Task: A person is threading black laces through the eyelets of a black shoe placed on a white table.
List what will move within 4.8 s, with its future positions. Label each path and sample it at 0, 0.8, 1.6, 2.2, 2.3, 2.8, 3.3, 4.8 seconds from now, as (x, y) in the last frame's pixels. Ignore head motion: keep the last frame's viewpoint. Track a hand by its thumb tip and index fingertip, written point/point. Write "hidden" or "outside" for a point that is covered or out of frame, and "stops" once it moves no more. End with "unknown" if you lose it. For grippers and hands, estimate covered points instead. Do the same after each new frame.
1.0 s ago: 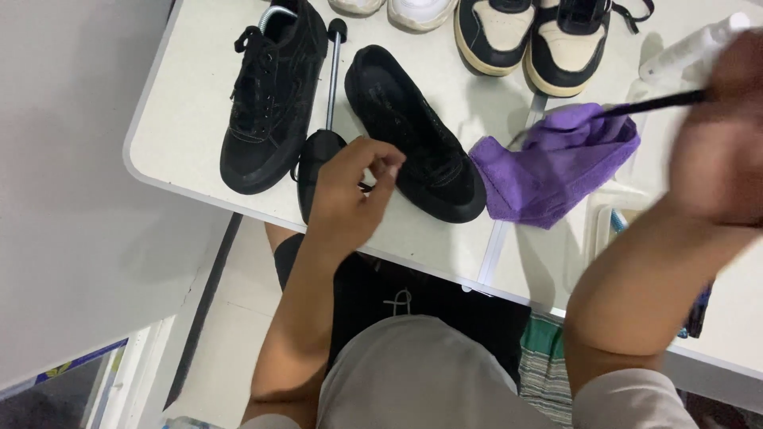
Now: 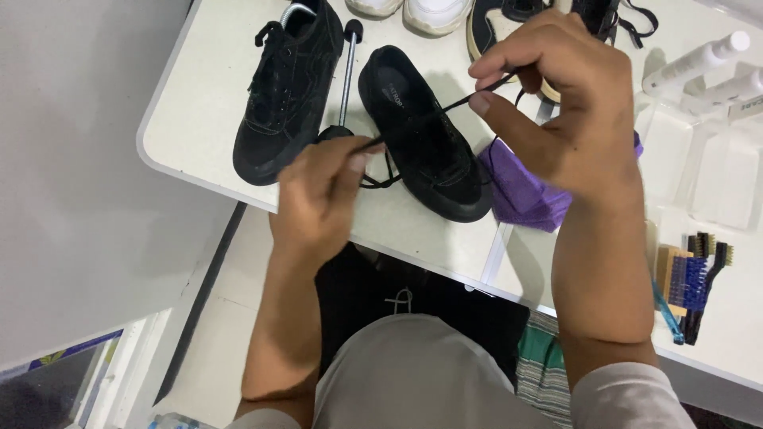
black shoelace: (439, 112) (430, 113) (410, 155) (417, 149) (414, 154) (415, 148) (419, 147) (386, 162)
left hand: (361, 155)/(379, 143) (345, 146)/(355, 148) (401, 151)/(408, 162) (415, 149)/(416, 145) (415, 157)/(418, 148) (404, 148)/(406, 141) (417, 142)/(420, 143) (372, 170)/(366, 182)
right hand: (474, 83)/(481, 78) (507, 76)/(507, 81) (422, 157)/(414, 148) (423, 142)/(424, 153) (420, 142)/(426, 157) (434, 126)/(433, 126) (429, 132)/(429, 135) (438, 121)/(442, 128)

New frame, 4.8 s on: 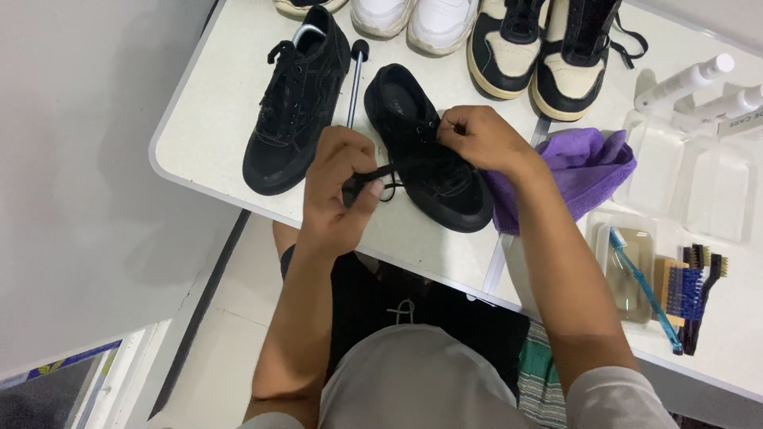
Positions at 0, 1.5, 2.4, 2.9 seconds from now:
black shoelace: (391, 172) (378, 175) stops
left hand: (380, 176)/(374, 188) (318, 172)/(323, 164) (338, 175)/(347, 172) (329, 185)/(333, 176)
right hand: (440, 133)/(443, 140) (461, 117)/(456, 133) (484, 113)/(487, 120) (438, 152)/(433, 135)

